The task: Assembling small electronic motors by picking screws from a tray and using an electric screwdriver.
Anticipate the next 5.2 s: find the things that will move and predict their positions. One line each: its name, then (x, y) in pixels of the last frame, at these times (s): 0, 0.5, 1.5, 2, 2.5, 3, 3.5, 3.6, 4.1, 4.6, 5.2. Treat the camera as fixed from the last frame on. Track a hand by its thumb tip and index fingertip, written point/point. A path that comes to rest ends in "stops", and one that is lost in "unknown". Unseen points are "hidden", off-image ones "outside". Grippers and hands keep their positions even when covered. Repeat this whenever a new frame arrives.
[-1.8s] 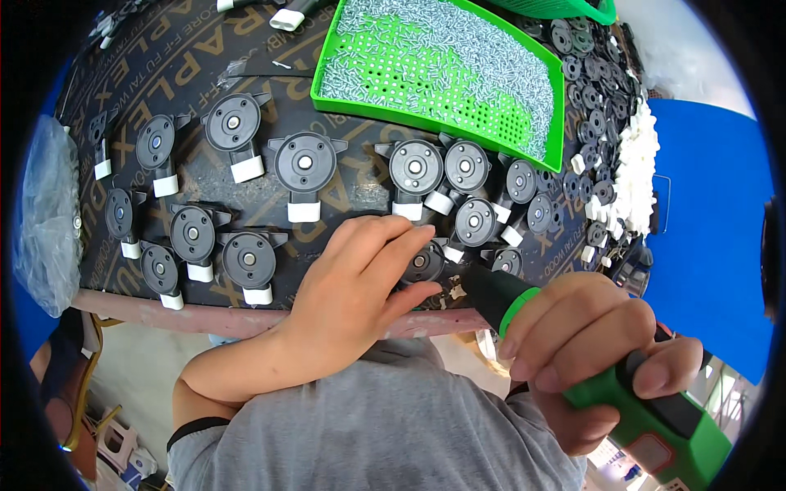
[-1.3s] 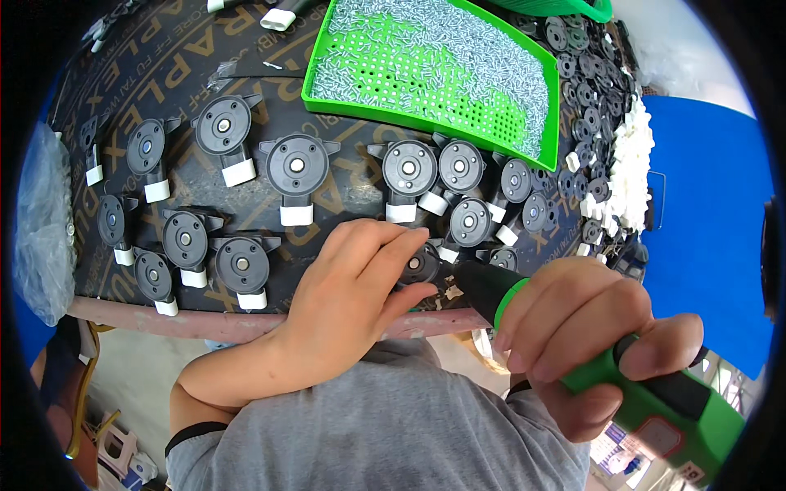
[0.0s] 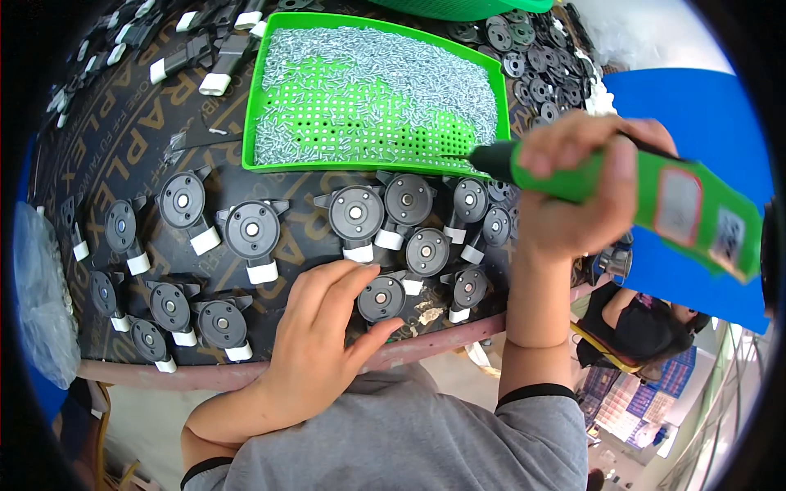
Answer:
green electric screwdriver: (608, 184) (521, 418) (623, 197) (607, 180) (535, 424) (513, 427) (635, 362) (665, 276) (616, 166) (649, 255) (546, 364)
round black motor with white tip: (381, 298) (385, 297) (385, 295) (383, 296) (386, 292) (384, 292) (403, 299) stops
round black motor with white tip: (252, 228) (252, 228) (252, 228) (252, 228) (252, 228) (252, 228) (252, 228) (252, 228) (364, 257) (377, 261) (379, 261)
round black motor with white tip: (356, 212) (356, 212) (356, 212) (356, 212) (356, 212) (356, 212) (356, 212) (356, 212) (393, 217) stops
left hand: (389, 325)/(368, 268) (392, 325)/(380, 271) (395, 323)/(379, 269) (392, 322)/(374, 266) (391, 318)/(388, 260) (390, 318)/(385, 264) (343, 306)/(285, 222) (285, 279)/(237, 208) (355, 294)/(349, 240) (371, 295)/(361, 234) (373, 294)/(360, 233)
right hand: (637, 155)/(642, 118) outside/(593, 470) (662, 178)/(673, 137) (645, 158)/(646, 118) outside/(606, 473) (476, 488)/(530, 463) (673, 425)/(699, 384) (717, 276)/(723, 209) (612, 124)/(614, 89) (713, 277)/(715, 194) (547, 456)/(621, 367)

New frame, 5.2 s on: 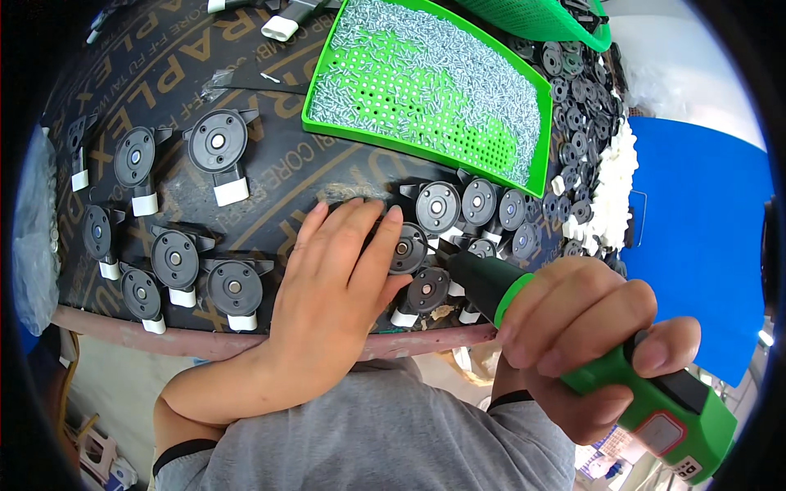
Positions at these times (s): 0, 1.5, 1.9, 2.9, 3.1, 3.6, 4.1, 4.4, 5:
green electric screwdriver: (596, 354) (628, 210) (580, 377) (583, 347) (659, 271) (630, 214) (652, 309) (572, 375) (555, 397)
round black motor with white tip: (403, 248) (396, 254) (401, 253) (407, 253) (394, 243) (389, 237) stops
left hand: (391, 280)/(394, 216) (392, 287)/(388, 217) (393, 286)/(391, 220) (394, 284)/(392, 220) (388, 275)/(380, 207) (384, 271)/(376, 200) (385, 272)/(385, 204) stops
right hand: (586, 437)/(657, 355) (666, 199)/(671, 159) (612, 461)/(678, 402) (576, 455)/(668, 375) (704, 297)/(715, 244) (656, 187)/(668, 162) (703, 357)/(722, 305) (582, 460)/(648, 398) (540, 453)/(596, 382)

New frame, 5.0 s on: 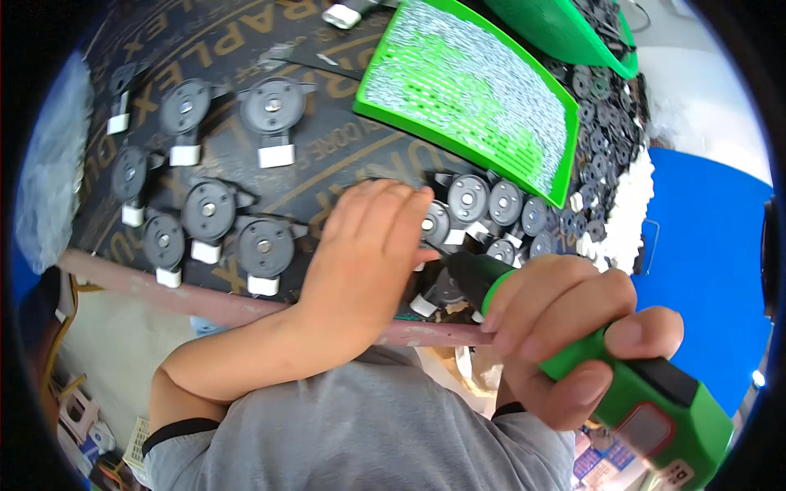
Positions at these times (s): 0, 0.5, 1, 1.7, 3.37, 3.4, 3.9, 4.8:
green electric screwdriver: (589, 362) (694, 275) (662, 216) (614, 381) (655, 213) (654, 214) (599, 391) (564, 353)
round black motor with white tip: (426, 225) (445, 233) stops
round black motor with white tip: (264, 247) (310, 237) (355, 228) (388, 245) stops
left hand: (424, 257)/(428, 194) (284, 288)/(305, 206) (349, 267)/(372, 202) (381, 276)/(402, 205) (395, 293)/(395, 211) unknown
right hand: (573, 420)/(625, 348) (723, 262)/(729, 229) (663, 177)/(670, 159) (634, 479)/(698, 406) (668, 171)/(675, 158) (668, 170)/(676, 158) (653, 466)/(707, 396) (535, 475)/(608, 401)

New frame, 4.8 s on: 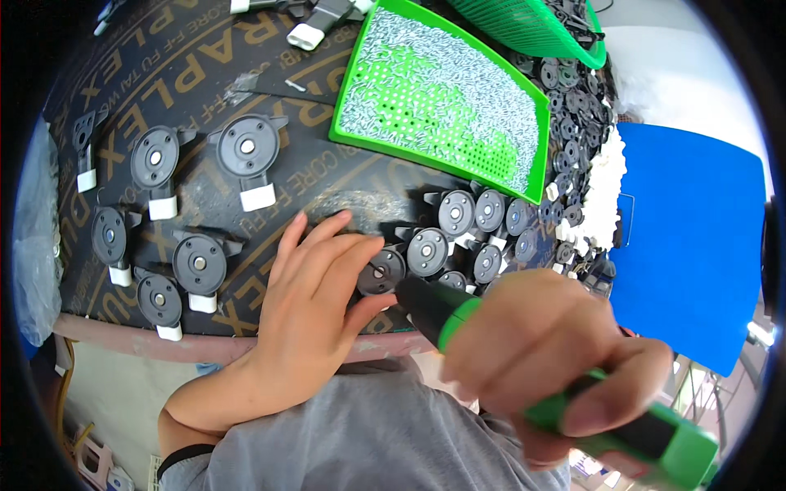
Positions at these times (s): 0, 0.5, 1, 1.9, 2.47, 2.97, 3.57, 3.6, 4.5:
green electric screwdriver: (559, 381) (637, 209) (654, 300) (540, 403) (629, 341) (645, 223) (660, 299) (654, 321) (577, 360)
round black motor with white tip: (379, 271) (380, 263) (382, 263) (383, 259) (466, 234) stops
round black motor with white tip: (247, 146) (247, 146) (247, 146) (247, 146) (247, 146) (382, 251) (391, 258) stops
left hand: (378, 302)/(378, 243) (380, 297)/(369, 224) (382, 296)/(375, 224) (380, 290)/(383, 227) (285, 217)/(247, 118) (362, 290)/(378, 232) (385, 286)/(385, 228) (387, 286)/(387, 226) (389, 289)/(390, 222)
right hand: (544, 474)/(596, 421) (658, 186)/(659, 163) (696, 324)/(711, 276) (488, 482)/(555, 428) (631, 406)/(672, 358) (662, 187)/(666, 170) (697, 294)/(697, 249) (697, 339)/(703, 287) (584, 437)/(631, 361)

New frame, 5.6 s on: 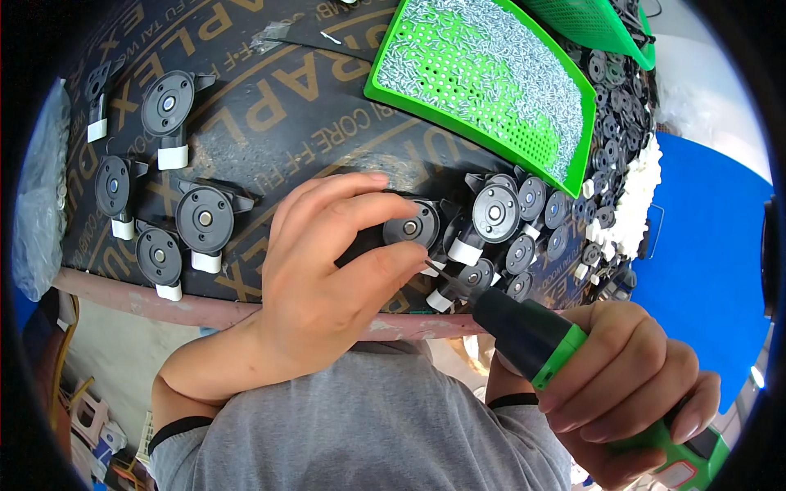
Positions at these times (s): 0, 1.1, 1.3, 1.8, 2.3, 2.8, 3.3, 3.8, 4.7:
green electric screwdriver: (608, 390) (617, 348) (662, 360) (668, 225) (682, 277) (589, 380) (578, 374) (593, 361) (677, 216)
round black motor with white tip: (410, 227) (415, 227) (411, 232) (411, 234) (413, 235) (418, 232) (420, 234) (419, 235) (397, 218)
left hand: (400, 270)/(413, 250) (406, 260)/(415, 196) (406, 266)/(411, 199) (409, 272)/(403, 193) (407, 273)/(404, 196) (411, 268)/(413, 198) (411, 272)/(411, 202) (410, 271)/(415, 203) (391, 256)/(391, 179)
right hand: (645, 484)/(702, 441) (555, 467)/(644, 381) (682, 441)/(725, 378) (698, 224)/(701, 181) (723, 328)/(735, 271) (584, 487)/(660, 419) outside/(650, 444) (545, 485)/(640, 430) (699, 212)/(701, 162)

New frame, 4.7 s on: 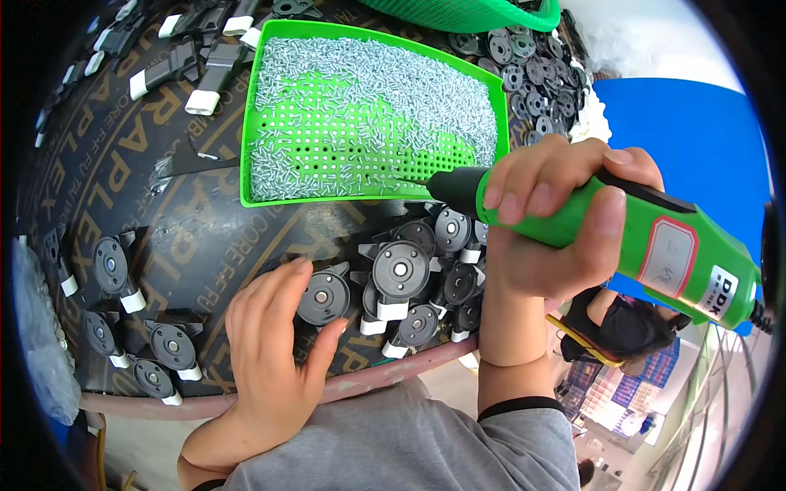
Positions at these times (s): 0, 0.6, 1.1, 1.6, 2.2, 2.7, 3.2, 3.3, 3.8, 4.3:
green electric screwdriver: (596, 225) (623, 261) (486, 449) (469, 449) (455, 456) (530, 489) outside outside outside outside
round black motor with white tip: (321, 297) (322, 294) (331, 288) (335, 288) (333, 287) (330, 297) stops
round black motor with white tip: (173, 346) (173, 346) (173, 346) (173, 346) (173, 346) (173, 346) (230, 323) (270, 323) (288, 321) (289, 323)
left hand: (332, 326)/(302, 267) (330, 317)/(305, 264) (337, 319)/(311, 262) (341, 320)/(316, 265) (337, 319)/(313, 269) (334, 326)/(302, 276) (243, 345)/(208, 301) (281, 345)/(247, 303) (302, 342)/(266, 305) (307, 347)/(267, 304)
right hand: (627, 209)/(621, 139) (673, 267)/(684, 203) outside outside/(544, 488) outside/(513, 472) outside outside outside outside outside

